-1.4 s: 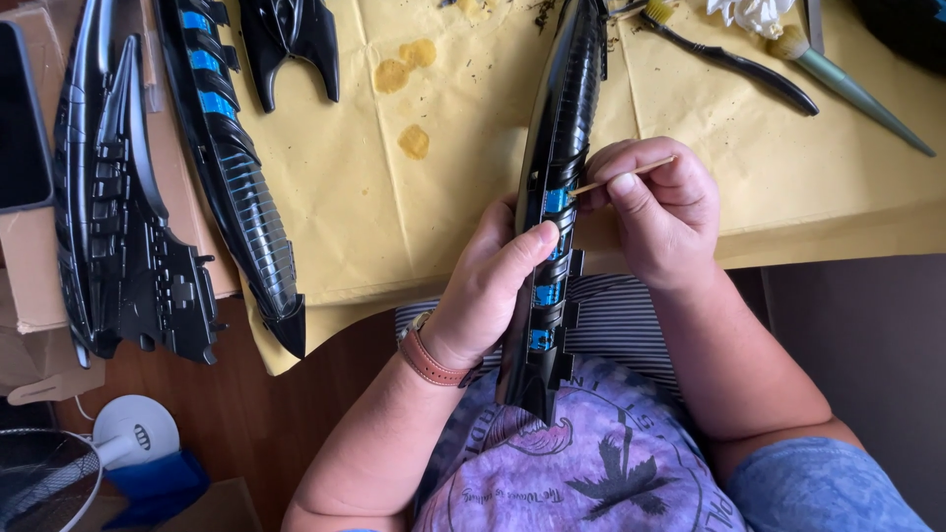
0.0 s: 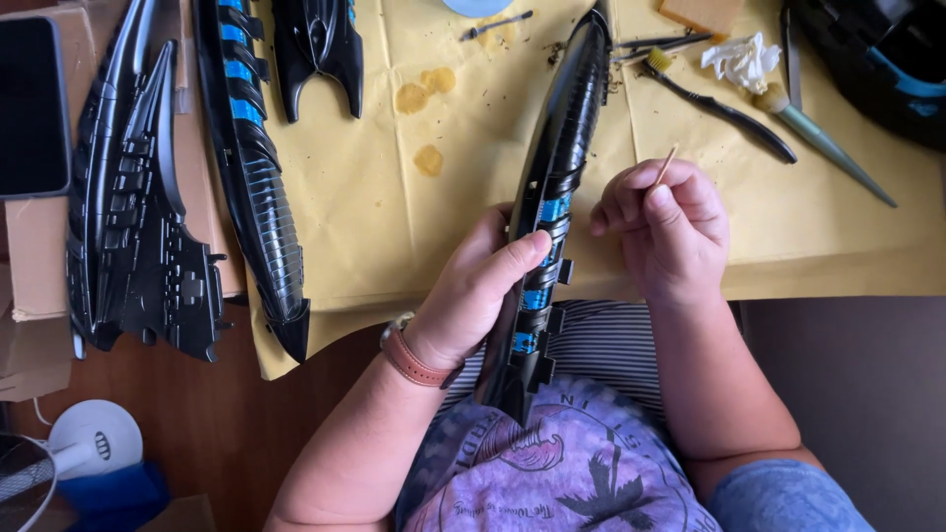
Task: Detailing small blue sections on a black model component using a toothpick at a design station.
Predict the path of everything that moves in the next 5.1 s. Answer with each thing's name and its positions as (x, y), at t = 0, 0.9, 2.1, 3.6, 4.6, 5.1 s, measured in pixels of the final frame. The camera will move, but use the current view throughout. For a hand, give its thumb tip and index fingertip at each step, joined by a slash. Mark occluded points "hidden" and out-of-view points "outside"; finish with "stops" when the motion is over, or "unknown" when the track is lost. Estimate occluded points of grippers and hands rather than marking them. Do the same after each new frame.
wooden toothpick: (661, 171) (593, 208) stops
left hand: (554, 240)/(551, 219) (556, 235)/(544, 191) stops
right hand: (654, 192)/(639, 183) (597, 196)/(596, 192) (592, 202)/(591, 200) stops

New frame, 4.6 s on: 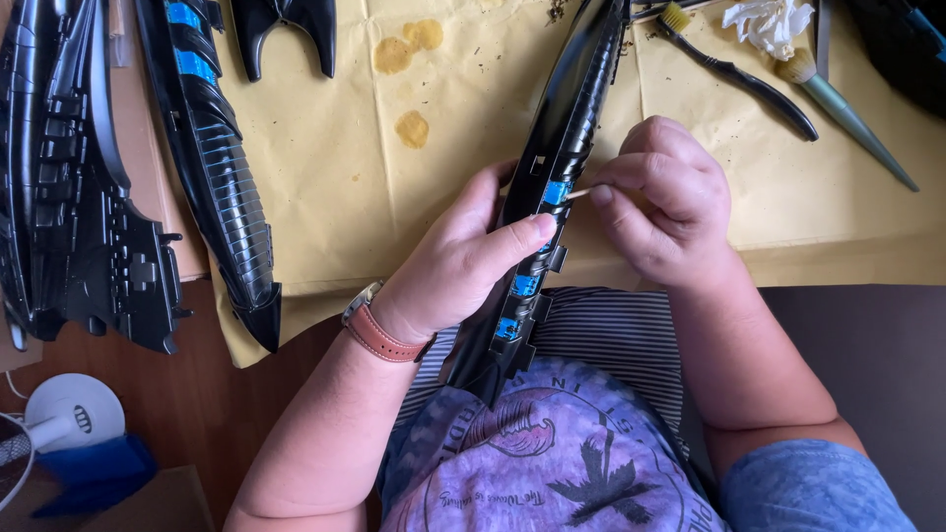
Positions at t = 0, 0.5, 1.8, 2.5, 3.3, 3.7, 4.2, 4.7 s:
long black model part with blue sections: (547, 191) (547, 191) (555, 201) (558, 197) (554, 198) (550, 195) (549, 192) (566, 215)
wooden toothpick: (587, 192) (587, 188) (588, 205) (593, 197) (588, 202) (603, 186) (590, 186) (609, 205)
left hand: (554, 223)/(544, 167) (554, 226)/(545, 170) (561, 229)/(549, 164) (564, 235)/(552, 175) (561, 231)/(551, 170) (555, 225)/(550, 165) (552, 225)/(549, 168) (567, 244)/(566, 203)
right hand: (597, 185)/(597, 187) (599, 185)/(597, 185) (594, 190)/(596, 195) (598, 189)/(603, 196) (597, 190)/(603, 194) (613, 177)/(612, 183) (602, 178)/(602, 181) (614, 206)/(622, 201)

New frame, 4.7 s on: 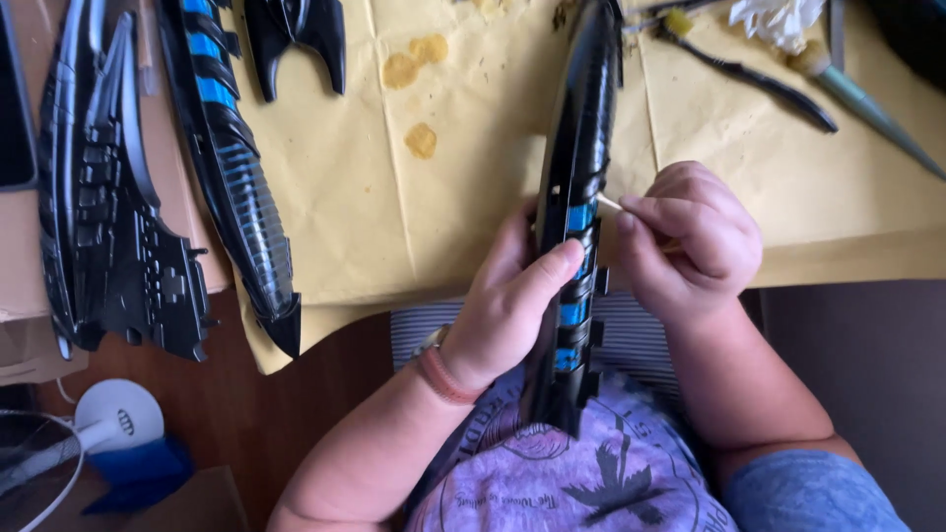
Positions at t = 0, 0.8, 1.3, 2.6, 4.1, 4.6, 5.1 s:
wooden toothpick: (615, 205) (599, 216) (594, 221) (596, 218) (638, 211) (659, 207) (629, 238)
right hand: (621, 207)/(628, 202) (621, 216)/(625, 248) (619, 219)/(620, 246) (619, 217)/(619, 246) (615, 214)/(627, 212) (648, 211)/(633, 207) (616, 234)/(611, 222)

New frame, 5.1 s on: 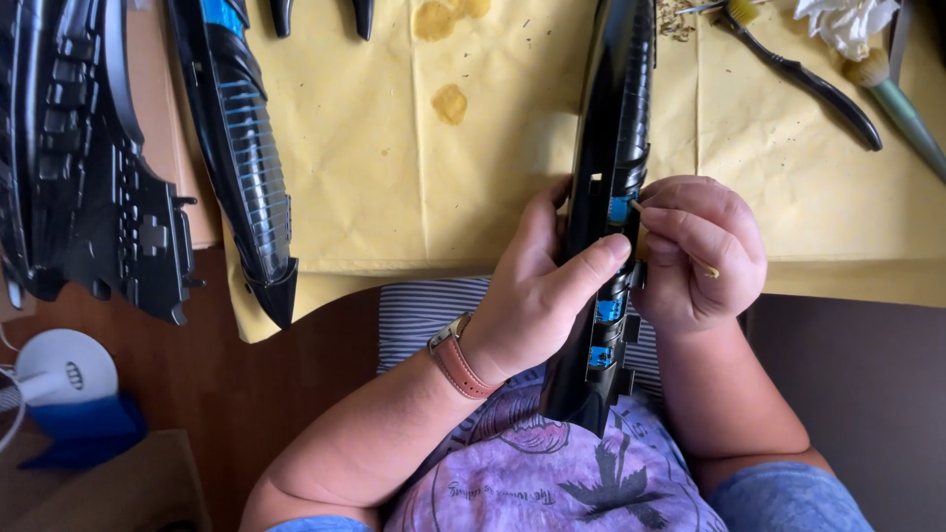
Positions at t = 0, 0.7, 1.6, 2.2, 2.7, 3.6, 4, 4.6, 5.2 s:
wooden toothpick: (673, 238) (683, 240) (676, 244) (696, 223) (696, 214) (707, 181) (694, 197) (707, 188) (698, 198)
right hand: (661, 232)/(653, 219) (669, 236)/(660, 222) (663, 229)/(658, 223) (683, 212)/(671, 207) (681, 207)/(673, 200) (692, 181)/(679, 186) (684, 196)/(670, 193) (702, 178)/(688, 178) (692, 199)/(683, 195)

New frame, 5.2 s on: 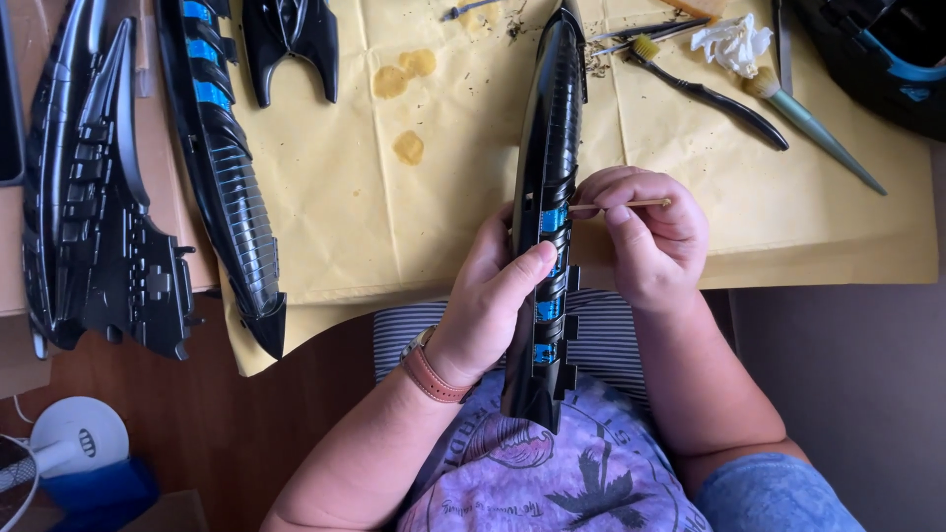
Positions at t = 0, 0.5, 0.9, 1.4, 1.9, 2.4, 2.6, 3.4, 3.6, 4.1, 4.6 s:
right hand: (613, 207)/(606, 204) (604, 212)/(586, 210) (611, 212)/(599, 209) (610, 196)/(601, 197) (611, 197)/(605, 198) (608, 197)/(605, 199) (601, 201)/(598, 203) stops

